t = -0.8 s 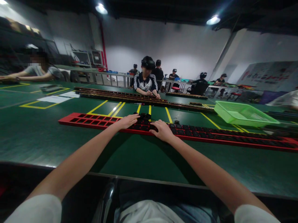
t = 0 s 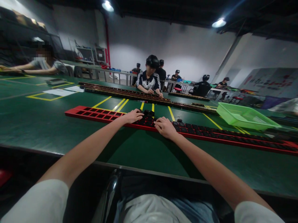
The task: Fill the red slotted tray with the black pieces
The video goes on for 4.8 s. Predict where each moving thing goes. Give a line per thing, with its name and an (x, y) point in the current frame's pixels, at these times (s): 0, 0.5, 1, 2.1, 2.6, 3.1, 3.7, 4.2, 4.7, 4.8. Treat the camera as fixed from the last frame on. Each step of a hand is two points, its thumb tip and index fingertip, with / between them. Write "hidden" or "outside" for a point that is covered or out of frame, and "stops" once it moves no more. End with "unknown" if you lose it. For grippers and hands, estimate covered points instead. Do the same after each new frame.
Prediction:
black plastic piece: (141, 112) (141, 112) (137, 111) (130, 112) (127, 118) (128, 118) (126, 117) hidden hidden hidden
left hand: (142, 117)/(144, 115) (143, 118)/(143, 119) (137, 113)/(139, 109) (133, 116)/(133, 112) (130, 124)/(130, 120) (128, 122)/(130, 119) (128, 122)/(129, 120) (133, 116)/(130, 117) (138, 114)/(140, 113) (136, 113)/(139, 110)

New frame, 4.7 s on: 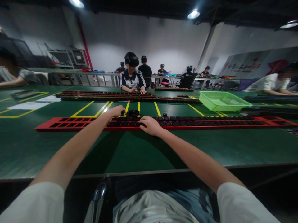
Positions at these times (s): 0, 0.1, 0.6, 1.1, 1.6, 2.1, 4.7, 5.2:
black plastic piece: (123, 112) (120, 109) (112, 114) (114, 116) (114, 116) (114, 117) hidden hidden
left hand: (123, 115)/(126, 113) (121, 113)/(124, 110) (112, 118)/(116, 111) (113, 119)/(118, 114) stops
right hand: (140, 126)/(139, 123) (140, 126)/(138, 123) (141, 126)/(139, 123) (141, 125)/(139, 123) (141, 125)/(139, 123) (141, 125)/(139, 123) (140, 131)/(139, 122) (143, 128)/(143, 119)

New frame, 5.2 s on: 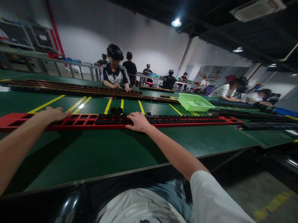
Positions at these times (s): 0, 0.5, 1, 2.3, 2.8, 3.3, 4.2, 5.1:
long red slotted tray: (150, 121) (156, 121) (159, 121) stops
black plastic piece: hidden hidden hidden hidden hidden (106, 111) (99, 109) (102, 113)

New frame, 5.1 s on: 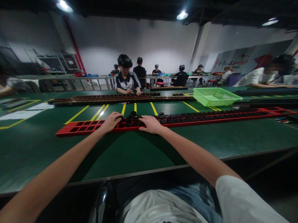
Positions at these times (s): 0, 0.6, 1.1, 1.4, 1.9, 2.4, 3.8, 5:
black plastic piece: (119, 118) (121, 120) (121, 119) (121, 121) (121, 122) stops
left hand: (121, 118)/(123, 116) (123, 123)/(125, 116) (122, 120)/(125, 116) (122, 120)/(124, 118) (123, 120)/(125, 121) (123, 121)/(123, 122) (118, 120)/(119, 122) (123, 122)/(125, 120)

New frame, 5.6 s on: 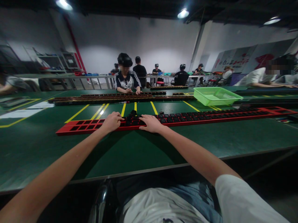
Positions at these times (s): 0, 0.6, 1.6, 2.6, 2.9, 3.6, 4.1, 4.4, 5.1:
black plastic piece: hidden (134, 114) (137, 112) (124, 116) (124, 116) (118, 116) (119, 117) (118, 116) (120, 119)
left hand: (120, 120)/(124, 120) (117, 119)/(121, 122) (118, 120)/(125, 120) (127, 119)/(128, 112) (124, 119)/(127, 113) (121, 119)/(117, 115) (123, 121)/(124, 115) (122, 119)/(121, 114) (125, 118)/(121, 121)
right hand: (139, 128)/(139, 118) (139, 128)/(139, 118) (136, 115)/(134, 111) (124, 113)/(128, 113) (134, 117)/(136, 118) stops

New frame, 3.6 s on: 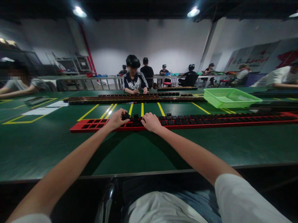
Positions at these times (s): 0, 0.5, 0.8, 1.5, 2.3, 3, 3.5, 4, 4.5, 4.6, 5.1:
black plastic piece: (125, 116) (127, 118) (126, 116) (127, 119) (129, 122) stops
left hand: (129, 120)/(125, 115) (130, 121)/(131, 115) (130, 119)/(129, 115) (132, 119)/(128, 122) (131, 118)/(128, 123) (131, 128)/(133, 122) (132, 126)/(133, 122) (129, 127)/(132, 122) stops

